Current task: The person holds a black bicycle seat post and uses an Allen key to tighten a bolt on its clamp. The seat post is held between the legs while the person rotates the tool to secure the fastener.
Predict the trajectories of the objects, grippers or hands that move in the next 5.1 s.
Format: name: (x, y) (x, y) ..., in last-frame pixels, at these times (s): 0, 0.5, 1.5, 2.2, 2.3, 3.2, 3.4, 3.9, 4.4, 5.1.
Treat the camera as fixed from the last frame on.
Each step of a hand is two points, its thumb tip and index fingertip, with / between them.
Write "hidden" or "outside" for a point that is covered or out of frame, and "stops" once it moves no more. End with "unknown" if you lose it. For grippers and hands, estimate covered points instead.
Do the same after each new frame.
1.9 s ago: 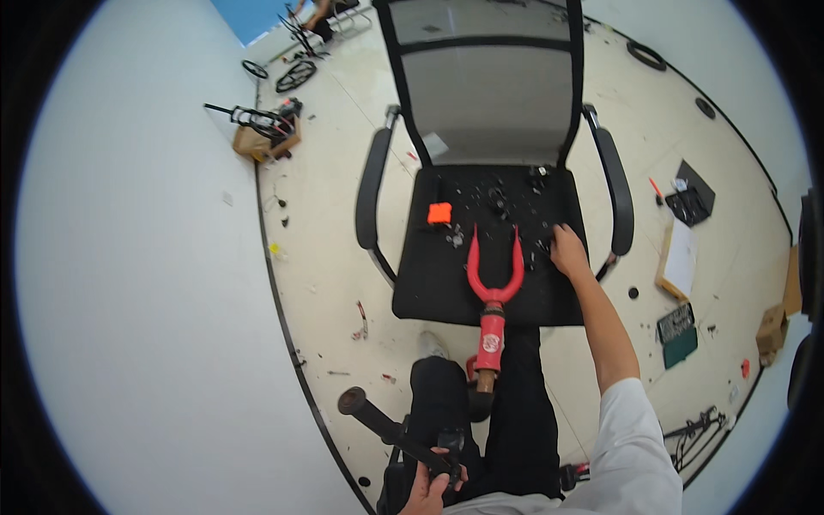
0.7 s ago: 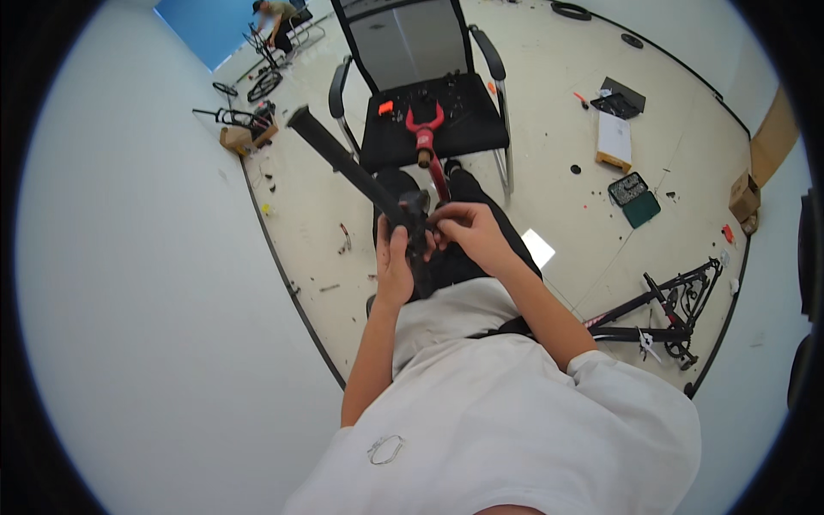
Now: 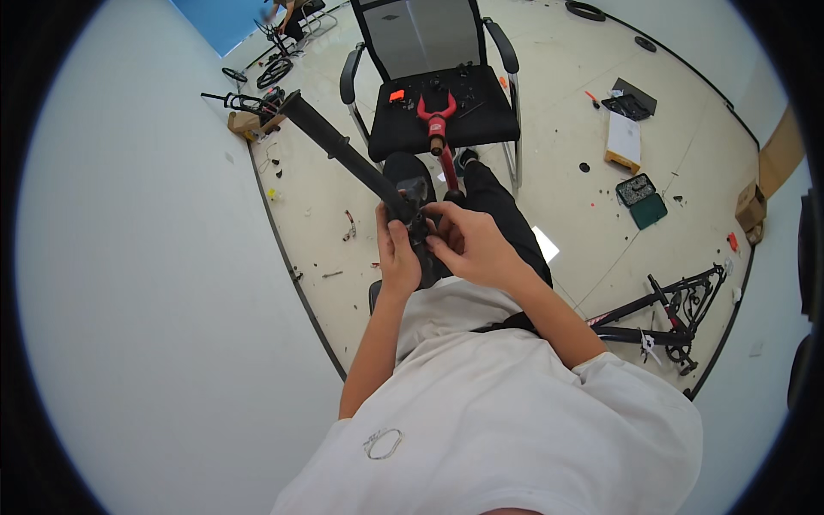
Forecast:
black bicycle bar (seat post) with clamp: (369, 176) (376, 170) (393, 165) (397, 174) (398, 174) (395, 176) (392, 173) (381, 188) (391, 206) (392, 210)
left hand: (392, 220)/(403, 197) (391, 216)/(406, 195) (426, 226)/(414, 196) (439, 240)/(425, 209) (441, 241)/(426, 210) (441, 232)/(414, 208) (440, 229)/(416, 205) (436, 241)/(407, 215) (455, 249)/(420, 227) (455, 249)/(419, 227)
right hand: (433, 244)/(428, 217) (434, 239)/(431, 216) (439, 223)/(438, 215) (454, 230)/(443, 216) (455, 230)/(444, 217) (455, 232)/(452, 222) (456, 227)/(453, 219) (451, 242)/(447, 230) (456, 238)/(461, 235) (465, 242)/(467, 234)

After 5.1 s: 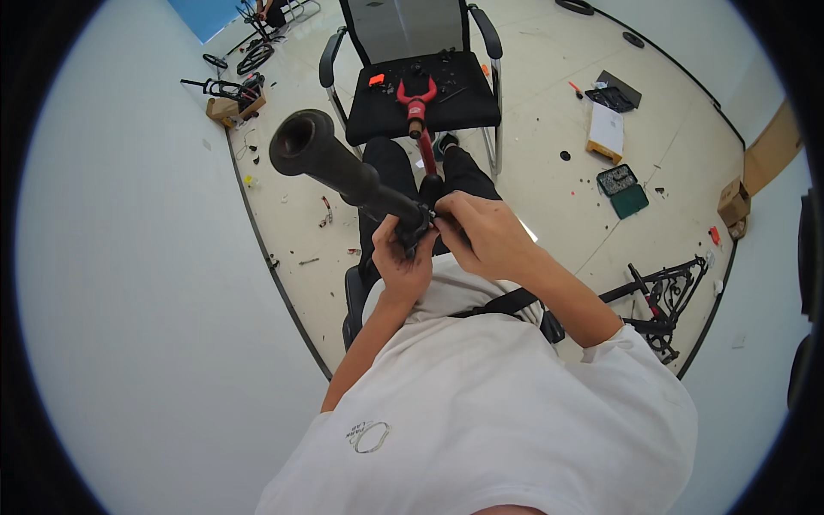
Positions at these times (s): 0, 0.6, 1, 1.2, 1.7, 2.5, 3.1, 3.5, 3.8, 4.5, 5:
black bicycle bar (seat post) with clamp: (368, 191) (356, 174) (359, 177) (354, 187) (348, 191) (354, 180) (359, 175) (362, 173) (361, 172) (372, 170) (371, 166)
right hand: (444, 224)/(446, 215) (424, 209)/(435, 215) (429, 210)/(437, 208) (426, 218)/(437, 217) (426, 221)/(433, 222) (425, 213)/(435, 213) (426, 211)/(438, 212) (429, 207)/(437, 208) (428, 210)/(431, 205) (431, 210)/(433, 199) (430, 206)/(432, 209)

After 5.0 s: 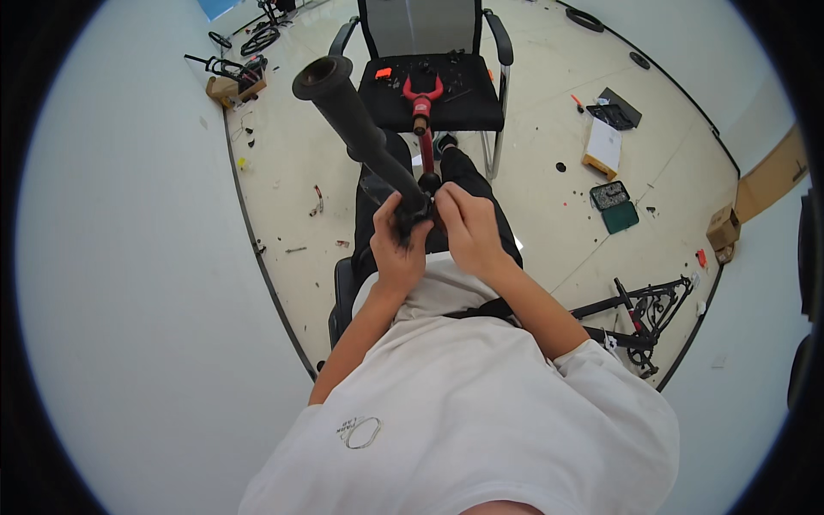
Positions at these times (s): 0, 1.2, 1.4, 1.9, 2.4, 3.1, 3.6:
black bicycle bar (seat post) with clamp: (379, 158) (376, 150) (380, 139) (392, 137) (378, 161) (358, 172) (350, 178)
left hand: (426, 220)/(395, 193) (421, 215)/(394, 187) (428, 207)/(400, 180) (427, 197)/(403, 173) (416, 205)/(393, 187) (401, 204)/(382, 190) (388, 207)/(372, 195)
right hand: (435, 205)/(435, 208) (433, 197)/(435, 191) (436, 187)/(434, 190) (433, 171)/(437, 174) (420, 150)/(430, 170) (467, 99)/(472, 98) (479, 109)/(483, 110)

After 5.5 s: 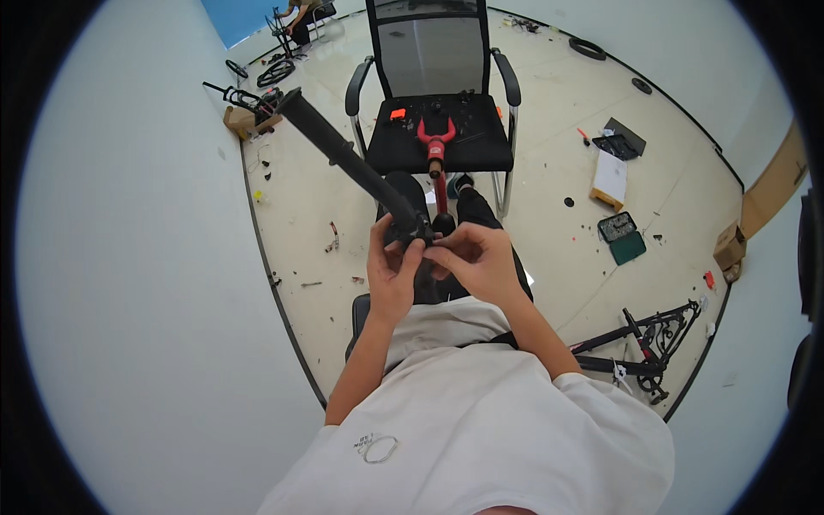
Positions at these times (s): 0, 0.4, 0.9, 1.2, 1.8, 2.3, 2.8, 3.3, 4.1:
black bicycle bar (seat post) with clamp: (367, 178) (369, 177) (370, 179) (372, 179) (369, 177) (359, 180) (384, 164) (392, 160) (406, 166)
left hand: (419, 243)/(397, 211) (417, 238)/(395, 210) (418, 238)/(393, 211) (421, 240)/(396, 213) (422, 247)/(400, 213) (427, 252)/(385, 209) (424, 260)/(394, 206) (426, 250)/(388, 194) (419, 234)/(414, 205)
right hand: (436, 248)/(439, 246) (456, 231)/(445, 229) (448, 241)/(442, 236) (439, 245)/(437, 237) (436, 254)/(428, 210) (432, 259)/(429, 212) (440, 252)/(439, 205) stops

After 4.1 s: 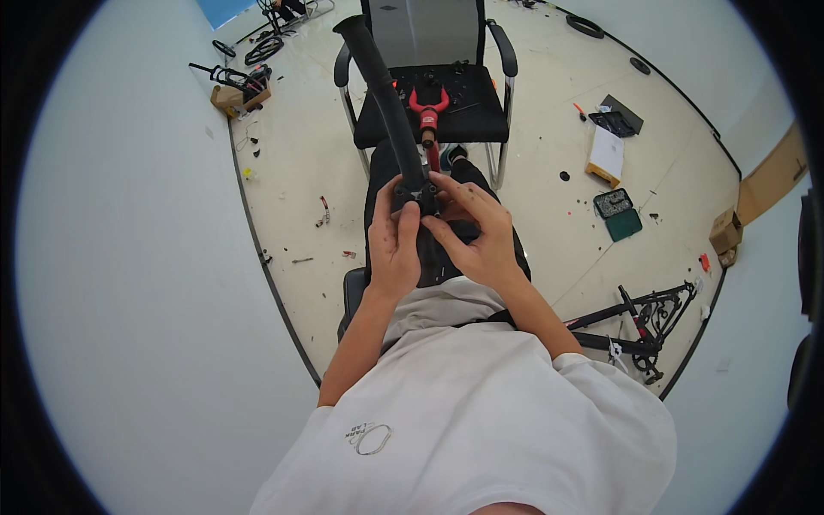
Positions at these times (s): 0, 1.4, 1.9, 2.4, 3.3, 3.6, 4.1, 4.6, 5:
black bicycle bar (seat post) with clamp: (399, 133) (392, 139) (391, 136) (407, 133) (447, 133) (454, 131) (442, 136) (434, 123) (420, 118)
left hand: (413, 204)/(407, 174) (421, 204)/(402, 185) (422, 206)/(402, 188) (425, 205)/(414, 184) (442, 209)/(441, 184) (445, 210)/(445, 185) (434, 198)/(438, 182) (444, 193)/(442, 179) (436, 184)/(434, 176)
right hand: (432, 221)/(435, 173) (436, 228)/(440, 215) (435, 231)/(445, 222) (449, 237)/(435, 229) (465, 245)/(460, 241) (470, 244)/(471, 231) (466, 237)/(463, 222) (471, 220)/(458, 215) (463, 207)/(468, 203)

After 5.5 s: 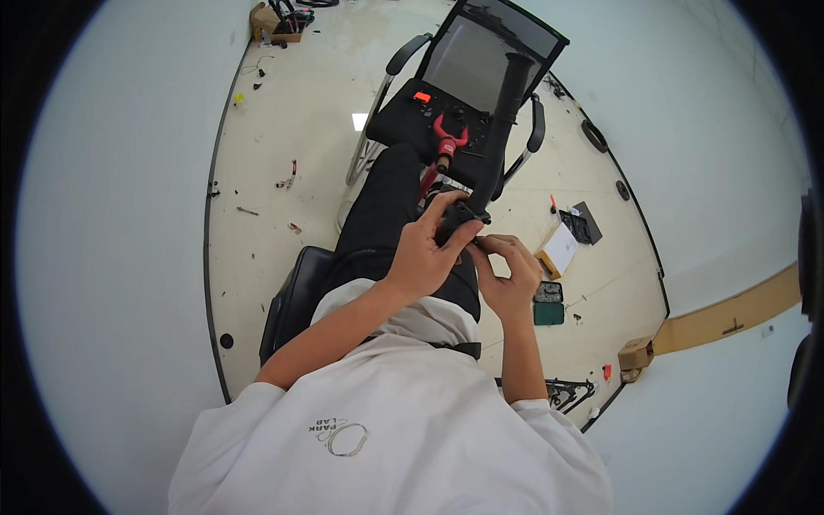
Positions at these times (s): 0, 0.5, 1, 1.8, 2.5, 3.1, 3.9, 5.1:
black bicycle bar (seat post) with clamp: (496, 148) (488, 149) (474, 148) (477, 152) (476, 153) (478, 153) (479, 154) (458, 175)
left hand: (477, 226)/(467, 201) (473, 219)/(461, 196) (462, 215)/(450, 193) (465, 218)/(453, 196) (465, 217)/(453, 196) (466, 219)/(455, 197) (466, 220)/(454, 198) (442, 191)/(443, 189)
right hand: (474, 247)/(483, 241) (471, 244)/(474, 239) (463, 241)/(467, 229) (463, 244)/(468, 234) (461, 242)/(470, 232) (463, 240)/(473, 237) (463, 243)/(474, 236) (450, 226)/(449, 217)

